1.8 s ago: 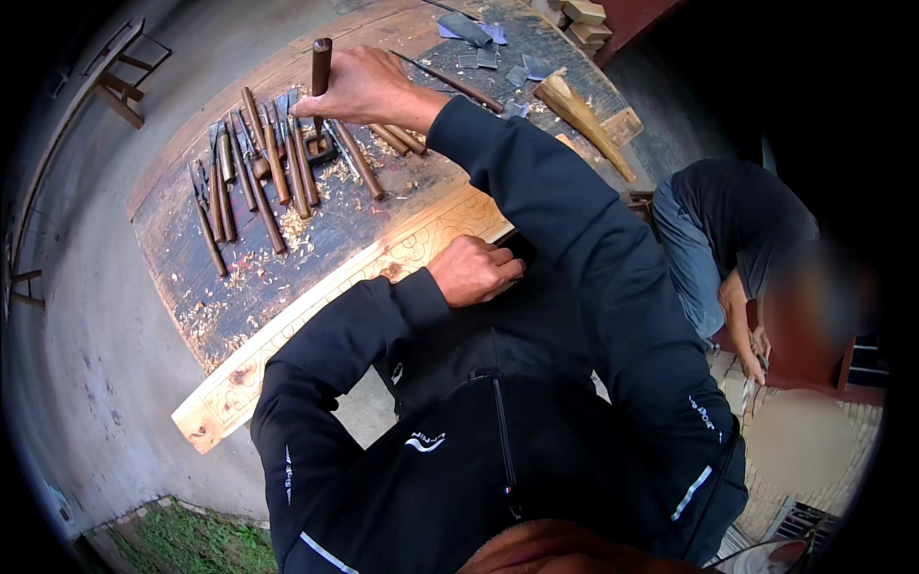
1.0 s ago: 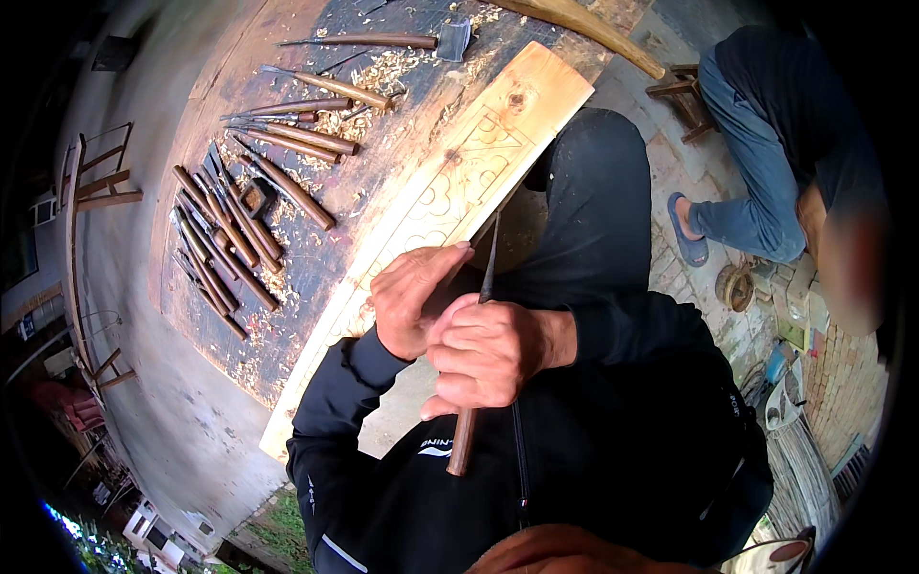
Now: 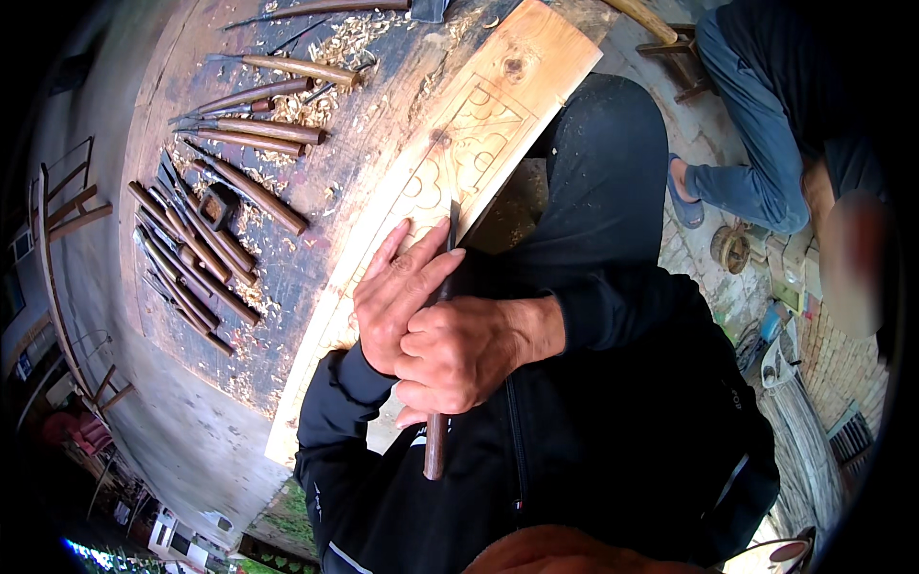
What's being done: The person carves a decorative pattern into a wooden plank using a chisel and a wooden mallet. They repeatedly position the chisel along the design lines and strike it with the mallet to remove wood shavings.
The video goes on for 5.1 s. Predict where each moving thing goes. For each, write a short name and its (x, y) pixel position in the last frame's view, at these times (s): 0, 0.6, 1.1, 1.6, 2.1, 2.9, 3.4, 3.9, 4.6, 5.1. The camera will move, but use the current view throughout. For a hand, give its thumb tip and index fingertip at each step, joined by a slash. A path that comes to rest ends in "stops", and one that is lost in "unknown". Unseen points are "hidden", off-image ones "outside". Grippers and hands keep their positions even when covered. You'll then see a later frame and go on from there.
flat chisel with dark wooden handle: (444, 337) (442, 334) (437, 322) (453, 332) (444, 334) (446, 323) (457, 325) (474, 325) stops
left hand: (454, 297)/(454, 252) (437, 300)/(456, 254) (428, 286)/(440, 247) (449, 307)/(454, 262) (440, 308)/(447, 262) (437, 294)/(454, 246) (448, 297)/(456, 244) (464, 304)/(468, 251) stops
right hand: (409, 414)/(440, 377) (410, 388)/(436, 370) (401, 371)/(425, 358) (417, 388)/(455, 377) (406, 384)/(441, 370) (419, 366)/(442, 355) (437, 373)/(462, 360) (448, 396)/(470, 364) (449, 394)/(471, 361) (444, 383)/(470, 357)

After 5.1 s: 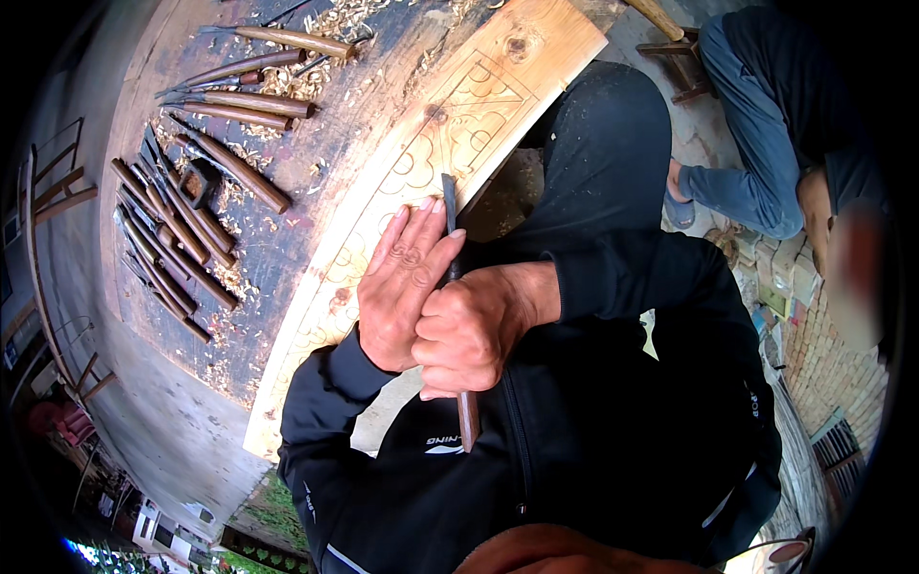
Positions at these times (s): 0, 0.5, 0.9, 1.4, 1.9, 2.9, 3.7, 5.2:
flat chisel with dark wooden handle: (459, 311) (453, 300) (458, 304) (456, 301) (452, 292) (443, 280) (512, 323) (440, 314)
left hand: (449, 288)/(456, 231) (443, 281)/(449, 221) (447, 288)/(453, 224) (444, 278)/(450, 218) (437, 270)/(449, 216) (432, 266)/(437, 211) (479, 252)/(470, 215) (381, 301)/(435, 240)
right hand: (430, 375)/(457, 348) (419, 364)/(451, 342) (423, 371)/(458, 343) (420, 368)/(435, 347) (414, 361)/(454, 334) (392, 337)/(437, 322) (443, 377)/(491, 365) (390, 376)/(435, 351)

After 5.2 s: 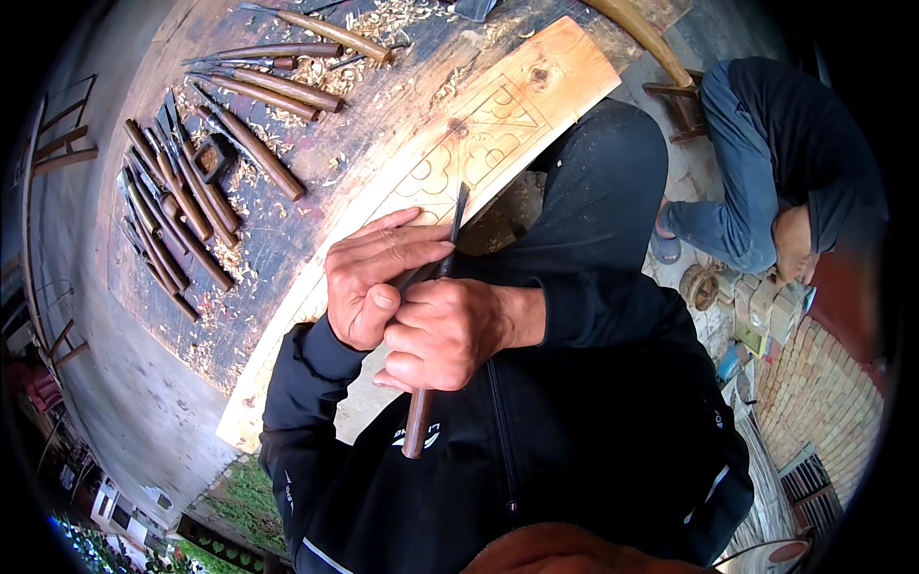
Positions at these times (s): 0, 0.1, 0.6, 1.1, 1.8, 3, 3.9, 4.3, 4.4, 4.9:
flat chisel with dark wooden handle: (437, 316) (435, 315) (574, 331) (628, 194) (615, 196) (567, 334) (605, 338) (617, 272) (613, 287) (640, 145)
left hand: (394, 294)/(440, 245) (391, 296)/(441, 247) (458, 280)/(453, 240) (481, 259)/(480, 224) (486, 268)/(517, 224) (502, 315)/(511, 308) (519, 289)/(534, 256) (525, 265)/(542, 229) (537, 264)/(557, 228) (597, 197)/(588, 145)
right hand: (383, 371)/(429, 350) (385, 365)/(429, 348) (520, 366)/(542, 324) (751, 188)/(667, 223) (743, 184)/(654, 223) (619, 400)/(567, 352) (610, 414)/(582, 357) (762, 335)/(671, 319) (718, 392)/(648, 341) (833, 142)/(741, 100)

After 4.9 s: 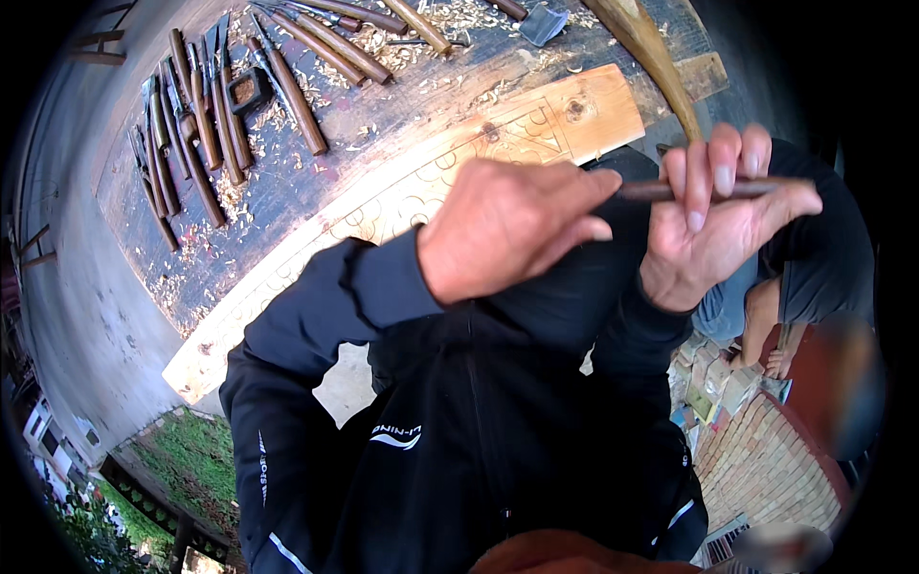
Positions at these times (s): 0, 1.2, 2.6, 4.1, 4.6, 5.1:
flat chisel with dark wooden handle: (653, 191) (546, 83) (564, 86) (559, 44) (639, 132) (612, 114)
left hand: (603, 227)/(607, 180) (532, 115)/(545, 120) (553, 99)/(550, 128) (493, 38)/(512, 32) (656, 140)/(668, 61) (633, 122)/(640, 75)
right hand: (824, 227)/(751, 175) outside/(608, 7) outside/(623, 26) outside (788, 138)/(729, 122) (646, 46)/(665, 34)

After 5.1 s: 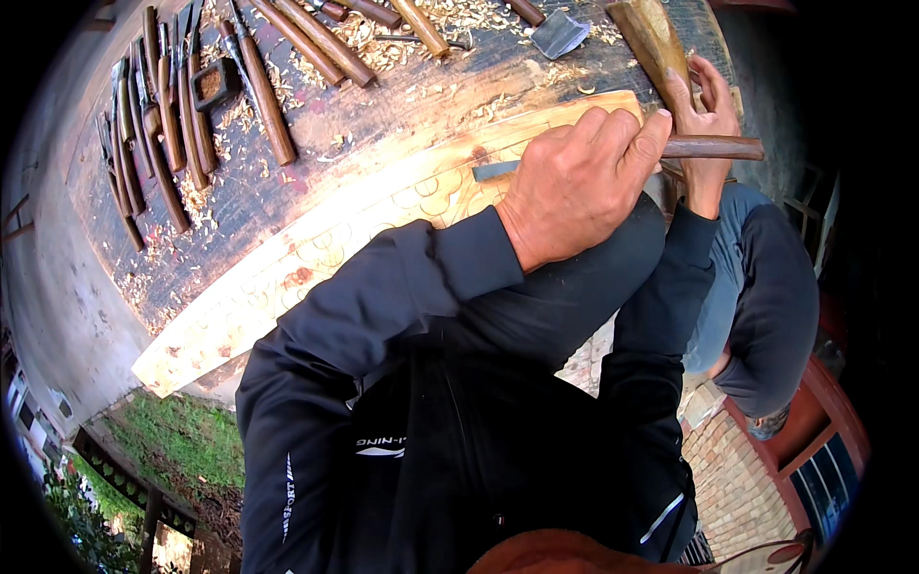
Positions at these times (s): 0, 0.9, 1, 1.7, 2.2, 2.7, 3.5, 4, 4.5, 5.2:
flat chisel with dark wooden handle: (620, 151) (612, 124) (612, 118) (602, 89) (598, 90) (598, 88) (632, 140) (627, 110) (617, 115) (609, 110)
wooden club mallet: (671, 69) (757, 153) (758, 158) (783, 65) (752, 60) (753, 67) (773, 119) (799, 114) (788, 102) (768, 78)
left hand: (641, 162)/(662, 115) (642, 132)/(651, 97) (641, 126)/(649, 89) (624, 95)/(630, 58) (621, 100)/(625, 59) (616, 101)/(623, 56) (644, 151)/(673, 107) (635, 124)/(655, 79) (632, 123)/(651, 86) (626, 121)/(642, 82)
right hand: (668, 72)/(691, 62) (796, 143)/(765, 100) (787, 140)/(760, 103) (748, 48)/(771, 35) (735, 54)/(757, 38) (716, 62)/(741, 41) (745, 99)/(771, 86) (767, 90)/(795, 80) (760, 80)/(789, 66) (738, 71)/(765, 44)

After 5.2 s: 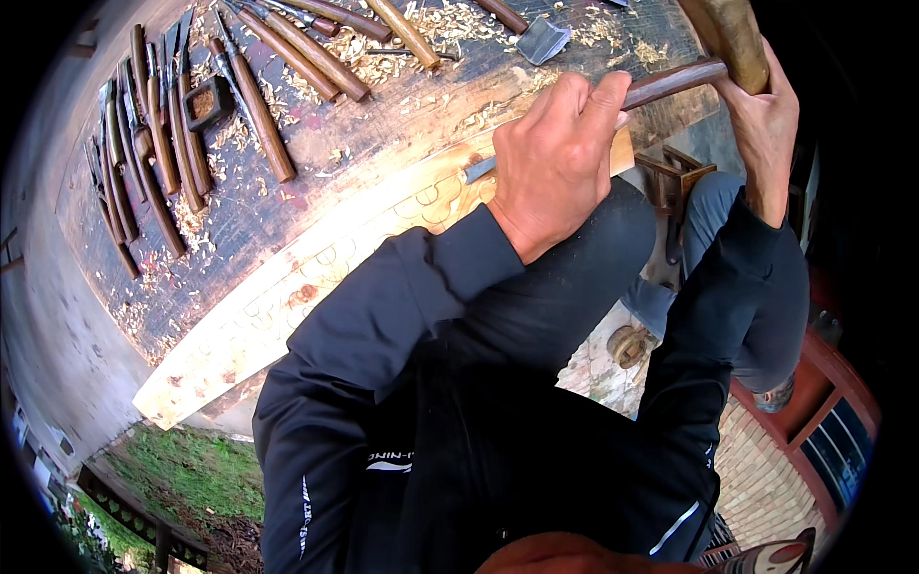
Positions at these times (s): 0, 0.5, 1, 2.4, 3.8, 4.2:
flat chisel with dark wooden handle: (596, 110) (598, 117) (600, 128) (612, 270) (582, 71) (519, 68)
wooden club mallet: (741, 65) (733, 76) (742, 138) (706, 139) (674, 106) (674, 106)
left hand: (612, 120)/(625, 81) (613, 127)/(626, 87) (616, 139)/(624, 97) (614, 289)/(638, 242) (536, 84)/(546, 55) (493, 88)/(516, 83)
right hand: (712, 62)/(735, 33) (704, 75)/(724, 52) (707, 131)/(730, 110) (677, 120)/(716, 115) outside outside

